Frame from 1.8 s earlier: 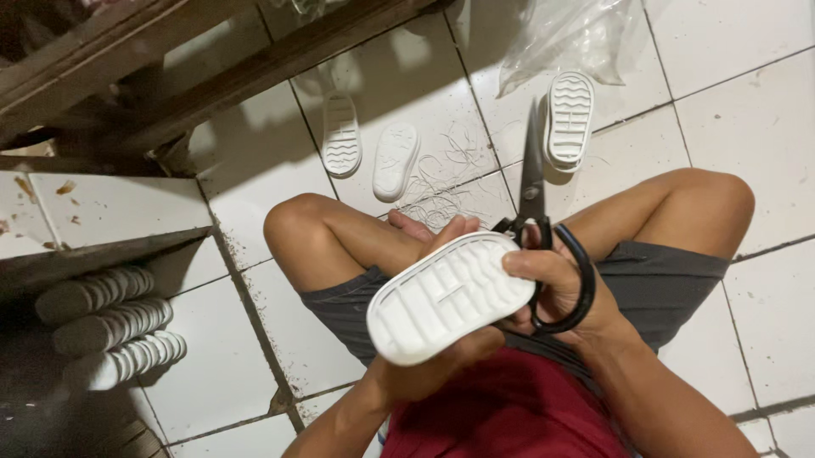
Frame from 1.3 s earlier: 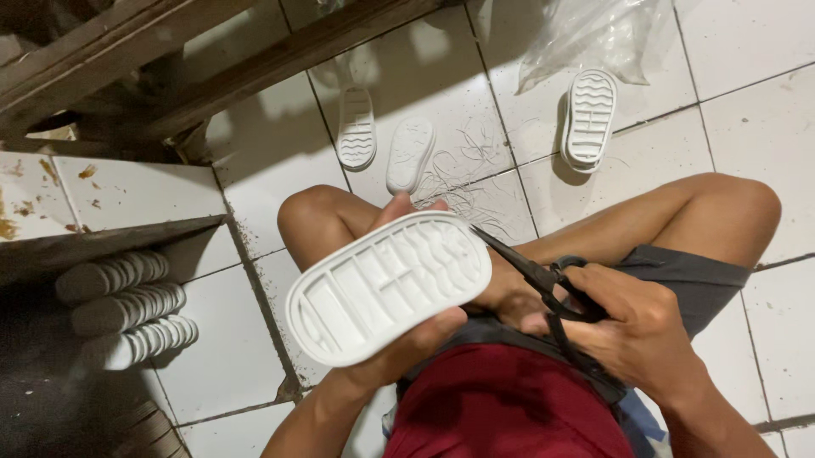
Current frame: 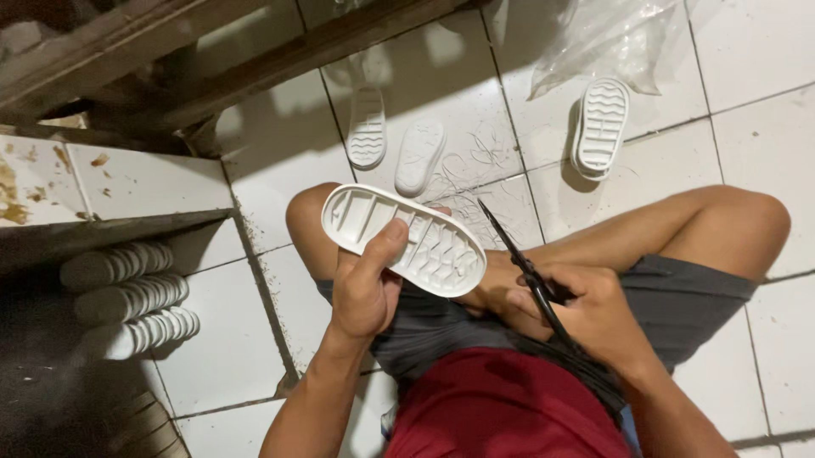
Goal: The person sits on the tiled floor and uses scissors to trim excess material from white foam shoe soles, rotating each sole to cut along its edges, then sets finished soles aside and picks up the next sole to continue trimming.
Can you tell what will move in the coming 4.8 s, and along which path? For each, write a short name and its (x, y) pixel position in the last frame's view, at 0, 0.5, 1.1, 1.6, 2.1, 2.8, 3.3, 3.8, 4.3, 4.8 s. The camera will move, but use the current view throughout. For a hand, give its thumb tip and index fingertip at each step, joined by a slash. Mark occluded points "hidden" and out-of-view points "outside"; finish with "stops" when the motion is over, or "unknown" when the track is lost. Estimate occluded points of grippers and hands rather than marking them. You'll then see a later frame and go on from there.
black scissors: (532, 280) (519, 266) (568, 236) (532, 260) (527, 262) (527, 242) (535, 240) (541, 252) (522, 256) (504, 263)
white foam shoe sole: (404, 239) (451, 261) (608, 122) stops
white foam shoe sole: (419, 156) (419, 156) (415, 151) (408, 156) (449, 210) (478, 247) (458, 277) (403, 287) (475, 257) (468, 257)
left hand: (397, 225)/(421, 201) (445, 241)/(473, 235) (442, 165)/(421, 130) (404, 144)/(382, 104) (399, 199)/(411, 141) (440, 225)/(452, 181) (433, 222)/(474, 231) (437, 209)/(473, 263) (439, 218)/(477, 195) (438, 235)/(449, 186)
right hand: (514, 298)/(525, 277) (490, 296)/(487, 273) (552, 230)/(546, 233) (520, 269)/(516, 265) (511, 296)/(533, 276) (531, 266)/(548, 251) (533, 267)/(563, 249) (549, 274)/(571, 259) (519, 280)/(539, 257) (500, 289)/(527, 284)

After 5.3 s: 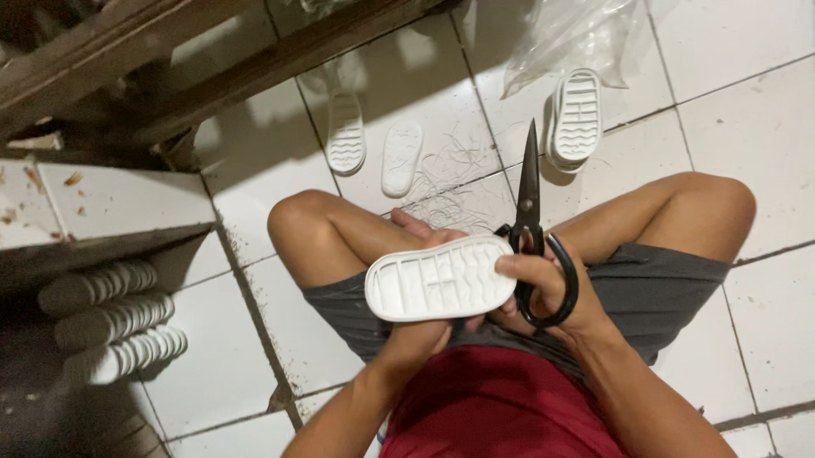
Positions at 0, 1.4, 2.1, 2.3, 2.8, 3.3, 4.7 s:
black scissors: (528, 232) (526, 267) (531, 230) (539, 236) (525, 274) (515, 263) (520, 280)
white foam shoe sole: (441, 279) (382, 244) (458, 309) (455, 259) (437, 257) (468, 296) (379, 307)
left hand: (460, 261)/(476, 236) (427, 291)/(409, 208) (451, 410)/(499, 304) (476, 329)/(457, 209) (384, 251)/(380, 182) (415, 269)/(420, 211) (454, 285)/(387, 203)
right hand: (505, 262)/(493, 269) (529, 291)/(557, 276) (508, 270)/(504, 249) (510, 278)/(501, 280) (521, 311)/(539, 267) (525, 288)/(541, 263) (510, 326)/(538, 281)

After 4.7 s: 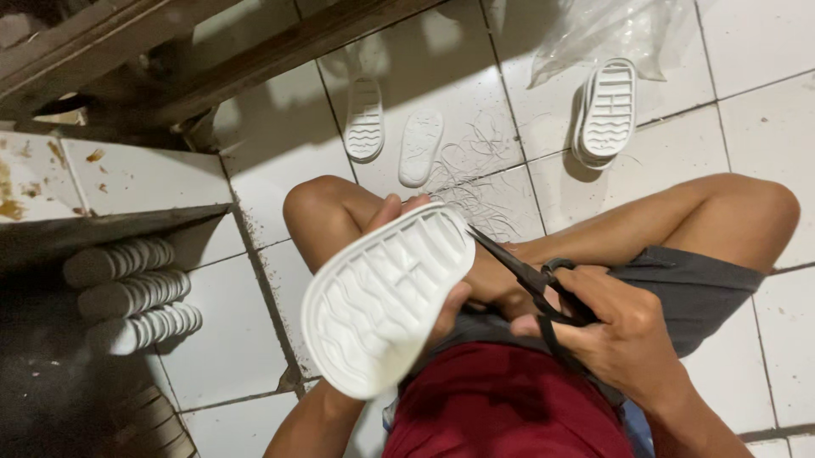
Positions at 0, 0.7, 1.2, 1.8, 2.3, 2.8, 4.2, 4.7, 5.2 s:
black scissors: (535, 280) (524, 275) (543, 268) (631, 178) (537, 221) (542, 222) (518, 270) (541, 284) (532, 267)
white foam shoe sole: (388, 298) (434, 257) (445, 251) (622, 110) stops
white foam shoe sole: (364, 118) (364, 118) (364, 118) (364, 118) (364, 95) (387, 112) (482, 229) (469, 232) (490, 273)
left hand: (466, 282)/(402, 194) (466, 318)/(446, 214) (464, 287)/(474, 262) (431, 192)/(429, 169) (383, 116)/(339, 84) (390, 111)/(371, 97) (490, 274)/(437, 216) (451, 254)/(397, 185) (443, 242)/(443, 184)
right hand: (522, 326)/(554, 282) (533, 305)/(547, 298) (525, 282)/(530, 259) (601, 182)/(582, 193) (518, 226)/(520, 226) (524, 229)/(526, 231) (501, 314)/(528, 273) (518, 313)/(531, 275) (533, 293)/(545, 263)

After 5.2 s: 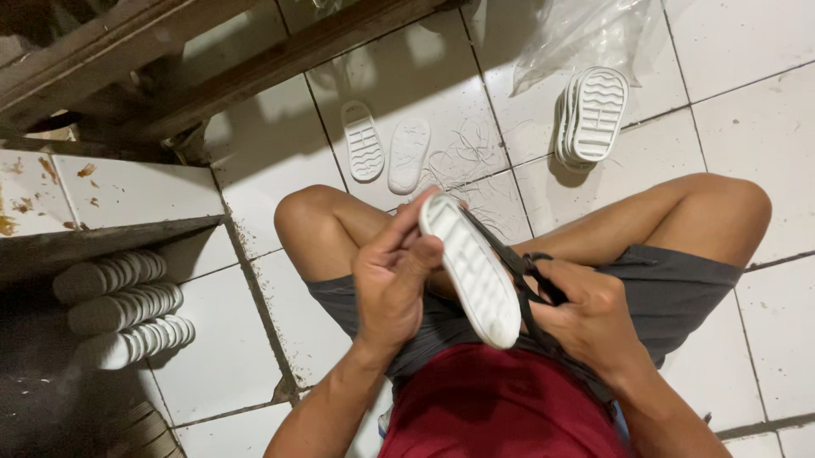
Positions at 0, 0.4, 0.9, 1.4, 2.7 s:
black scissors: (520, 268) (523, 258) (537, 256) (529, 245) (524, 278)
white foam shoe sole: (470, 268) (458, 309) (397, 304) (430, 254) (413, 225)
left hand: (431, 244)/(430, 189) (414, 246)/(451, 232) (431, 233)/(475, 262) (481, 298)/(462, 230) (446, 301)/(426, 211)
right hand: (522, 294)/(532, 264) (531, 277)/(553, 267) (513, 293)/(513, 270) (513, 272)/(504, 271) (514, 316)/(541, 281)

